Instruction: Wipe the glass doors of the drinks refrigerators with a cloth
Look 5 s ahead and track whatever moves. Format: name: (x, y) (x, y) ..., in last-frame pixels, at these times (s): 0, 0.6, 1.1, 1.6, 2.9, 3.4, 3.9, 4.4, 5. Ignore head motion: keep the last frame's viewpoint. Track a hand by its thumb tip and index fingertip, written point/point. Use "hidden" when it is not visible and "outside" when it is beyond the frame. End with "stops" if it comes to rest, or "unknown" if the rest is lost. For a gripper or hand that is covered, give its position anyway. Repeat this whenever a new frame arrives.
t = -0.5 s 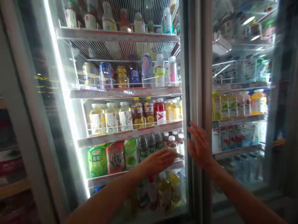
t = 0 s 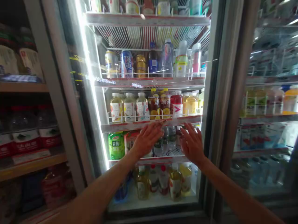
small beige-brown cloth: (158, 127) (139, 136) (130, 140) (183, 134) (176, 158) (160, 162) (189, 145) (189, 141) (192, 130)
left hand: (156, 147)/(164, 143) (135, 154)/(143, 148) (132, 152)/(123, 140) (130, 160)/(119, 147) unknown
right hand: (184, 141)/(180, 130) (169, 149)/(162, 140) (128, 153)/(121, 144) (166, 150)/(167, 140) (176, 172)/(175, 160) (168, 173)/(162, 161) (179, 163)/(178, 153) (182, 158)/(181, 147) (179, 149)/(179, 137)

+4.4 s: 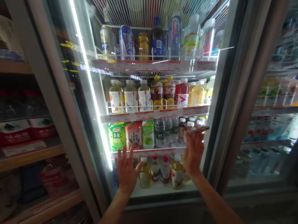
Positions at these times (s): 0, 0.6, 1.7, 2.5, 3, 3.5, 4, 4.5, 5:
small beige-brown cloth: (197, 131) (201, 119) (209, 104) (176, 108) (169, 111) (144, 117) (87, 101) (97, 87) (148, 96)
left hand: (141, 159)/(132, 148) (150, 148)/(143, 135) (146, 142)/(139, 128) (146, 142)/(143, 129) (164, 126)/(164, 116) (140, 129)/(141, 119) (112, 117)/(110, 105) (120, 106)/(115, 92) (135, 105)/(141, 94)
right hand: (187, 148)/(188, 136) (185, 139)/(187, 127) (188, 125)/(192, 112) (171, 127)/(170, 114) (180, 122)/(185, 108) (180, 122)/(181, 110) (181, 123)/(181, 112) (175, 109)/(177, 95) (176, 110)/(178, 96)

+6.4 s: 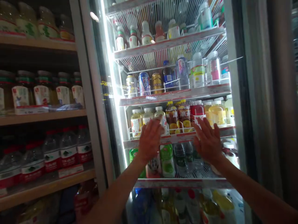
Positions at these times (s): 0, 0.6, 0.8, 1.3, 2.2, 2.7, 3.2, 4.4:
small beige-brown cloth: (158, 120) (132, 102) (169, 113) (183, 108) (174, 126) (179, 139) (211, 140) (186, 159)
left hand: (152, 134)/(156, 124) (152, 119)/(150, 106) (171, 127)/(173, 112) (162, 140)/(148, 118) (165, 141)/(154, 125) (171, 151)/(161, 136) (172, 156)/(164, 143) (164, 176)/(160, 163)

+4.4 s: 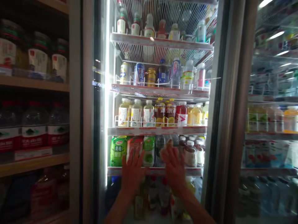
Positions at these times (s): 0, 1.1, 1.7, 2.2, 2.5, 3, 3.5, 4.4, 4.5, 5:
small beige-brown cloth: (167, 149) (193, 153) (174, 165) (195, 140) (162, 146) (177, 136) (168, 136) (145, 138) (107, 137) (123, 126)
left hand: (145, 163)/(144, 150) (140, 164)/(134, 151) unknown
right hand: (173, 161)/(168, 151) (187, 169)/(187, 157) (180, 179)/(174, 169) (185, 156)/(184, 145) (171, 157)/(166, 147) (171, 152)/(168, 141) (166, 158)/(166, 143) (183, 149)/(185, 138) (183, 149)/(185, 138) (181, 149)/(183, 138)

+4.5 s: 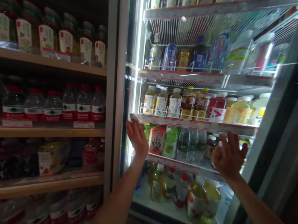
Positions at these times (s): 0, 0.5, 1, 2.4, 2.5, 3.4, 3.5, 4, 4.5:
small beige-brown cloth: (135, 120) (150, 112) (168, 96) (193, 50) (193, 50) (189, 46) (186, 47) (206, 52) (293, 34)
left hand: (151, 133)/(148, 122) (158, 127)/(157, 116) (163, 105)/(166, 93) (188, 70)/(195, 59) unknown
right hand: (216, 148)/(222, 136) (213, 147)/(219, 135) (220, 107)/(227, 92) (219, 107)/(231, 90) (219, 107)/(232, 90) (174, 68)/(173, 53) (179, 70)/(177, 56) (211, 68)/(206, 60) (264, 56)/(269, 40)

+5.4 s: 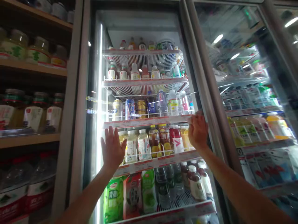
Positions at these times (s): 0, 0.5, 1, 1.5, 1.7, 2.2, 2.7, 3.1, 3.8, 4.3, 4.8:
small beige-brown cloth: (197, 116) (198, 119) (184, 127) (172, 147) (205, 145) (153, 134) (122, 152) (97, 149) (110, 133) (140, 152) (173, 132)
left hand: (124, 139)/(115, 126) (126, 144)/(118, 132) (127, 151)/(121, 140) (133, 163)/(129, 151) (133, 165)/(129, 153) (127, 173)/(124, 159) (102, 176)/(98, 162) (87, 180)/(80, 165) (86, 181)/(79, 165) (127, 168)/(124, 153) (143, 168)/(141, 154)
right hand: (184, 125)/(184, 115) (182, 130)/(184, 119) (181, 141)/(181, 129) (181, 157)/(177, 146) (192, 156)/(195, 144) (160, 143)/(157, 131) (132, 153)/(120, 148) (110, 148)/(98, 144) (115, 153)/(105, 149) (147, 155)/(138, 150) (171, 154)/(165, 144)

